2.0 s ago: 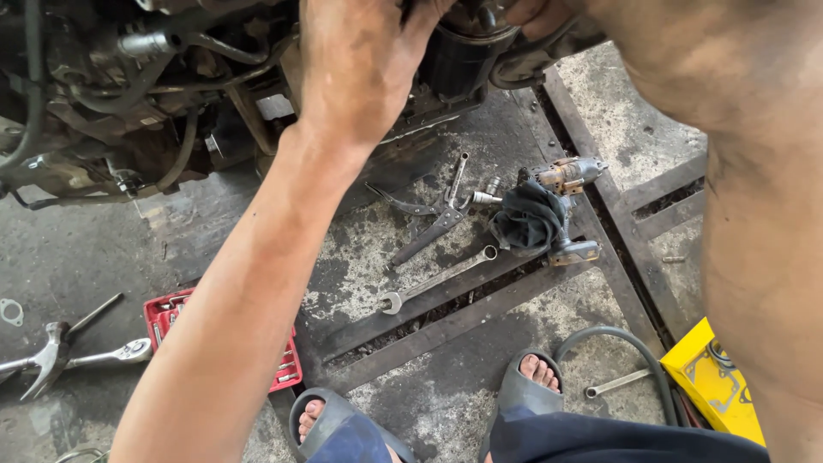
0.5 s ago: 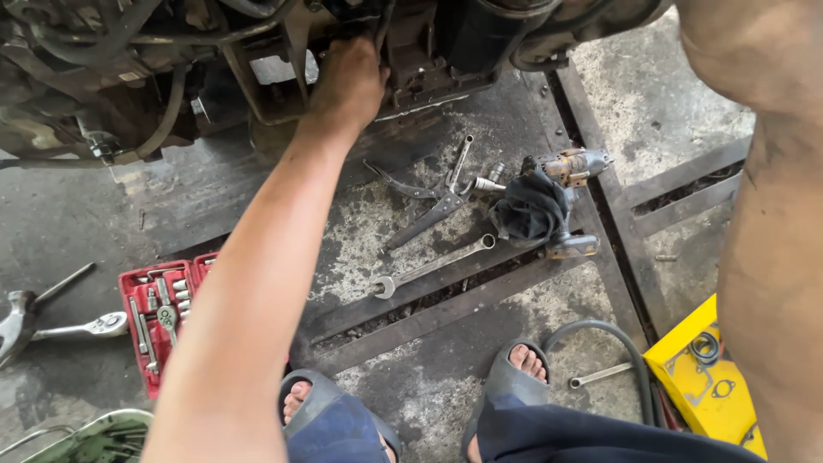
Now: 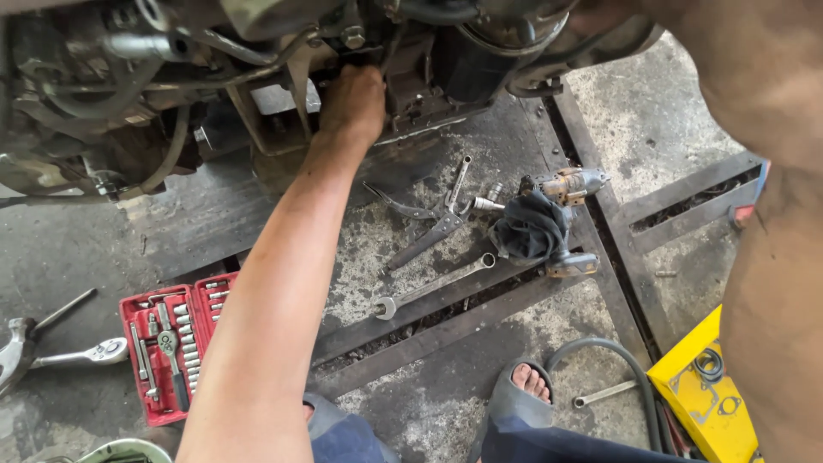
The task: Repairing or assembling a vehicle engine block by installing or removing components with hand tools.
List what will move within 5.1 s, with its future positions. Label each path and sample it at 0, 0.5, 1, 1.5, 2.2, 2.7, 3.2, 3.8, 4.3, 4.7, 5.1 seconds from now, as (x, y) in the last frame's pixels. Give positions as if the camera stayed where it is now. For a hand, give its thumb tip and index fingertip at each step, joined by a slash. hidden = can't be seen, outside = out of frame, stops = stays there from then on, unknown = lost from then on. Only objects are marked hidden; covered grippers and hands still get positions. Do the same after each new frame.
bent metal tube with mounting bracket: (393, 42) (428, 25) outside outside outside outside outside outside outside outside outside
left hand: (370, 85)/(375, 89) (387, 84)/(380, 91) (375, 91)/(376, 98) (376, 92)/(374, 97) (377, 89)/(373, 100) (379, 91)/(373, 100) (381, 95)/(376, 105) (372, 95)/(369, 109) (378, 96)/(372, 104) (378, 91)/(372, 105) (380, 89)/(372, 101)

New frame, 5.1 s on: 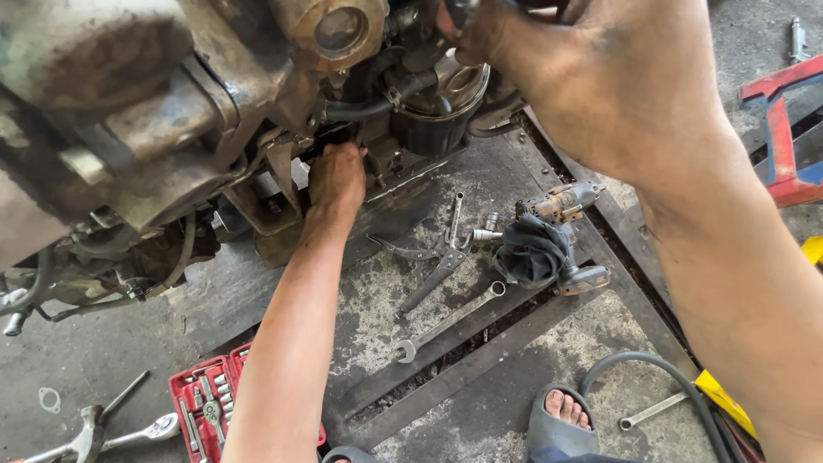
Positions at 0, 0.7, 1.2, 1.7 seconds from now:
bent metal tube with mounting bracket: (444, 26) (486, 9) outside outside
right hand: (491, 14)/(474, 38) (441, 36)/outside (460, 9)/outside outside

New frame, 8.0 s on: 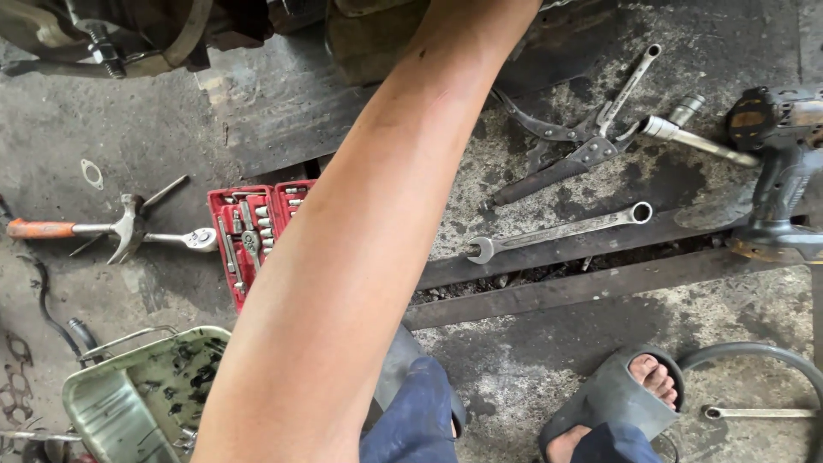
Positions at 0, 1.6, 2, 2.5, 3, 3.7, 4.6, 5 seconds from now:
dark cloth rag: hidden (678, 83) outside (686, 208) hidden hidden hidden hidden

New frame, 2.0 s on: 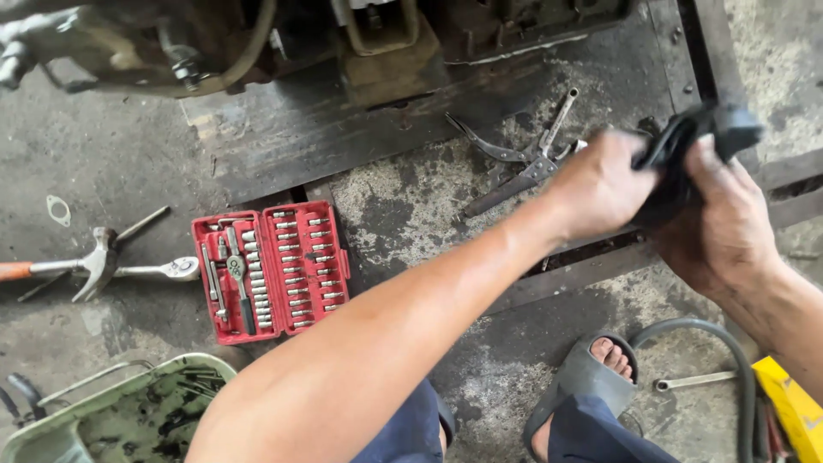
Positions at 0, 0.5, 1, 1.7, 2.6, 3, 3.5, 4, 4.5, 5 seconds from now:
dark cloth rag: (678, 165) (604, 198) hidden hidden hidden hidden hidden hidden hidden (421, 28)
left hand: (659, 173)/(651, 183) (574, 268)/(585, 224) (323, 141)/(328, 127) (310, 177)/(298, 170) (323, 170)/(310, 160) (324, 167)/(311, 162) (324, 171)/(310, 162) (322, 172)/(308, 163) (326, 179)/(314, 175) (329, 182)/(316, 176)
right hand: (705, 142)/(662, 135) (594, 198)/(602, 176) (463, 55)/(482, 47) (407, 15)/(414, 9) outside outside outside outside outside outside

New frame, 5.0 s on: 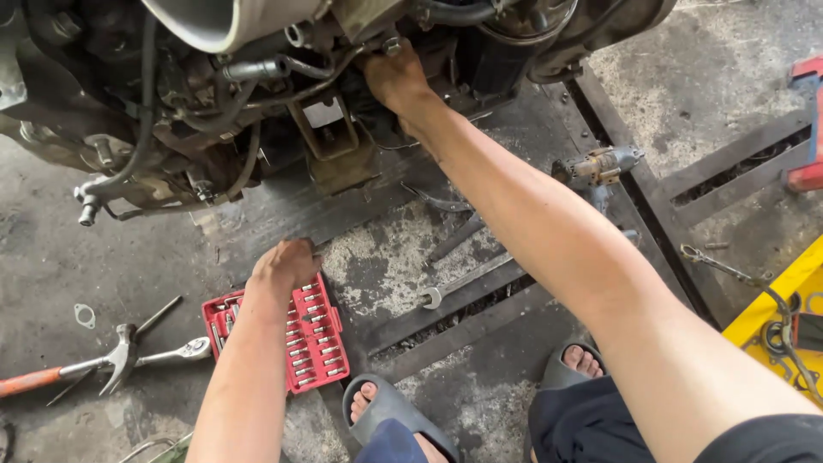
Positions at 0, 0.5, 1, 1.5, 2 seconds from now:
dark cloth rag: (379, 122) (423, 146) (435, 112) (449, 73) (445, 70)
left hand: (321, 258)/(310, 255) (319, 245)/(305, 243) (330, 243)/(319, 243) (330, 234)/(330, 233) (344, 228)/(347, 227)
right hand: (367, 65)/(383, 44) (404, 107)/(402, 92) (441, 97)/outside (446, 102)/outside (435, 97)/outside

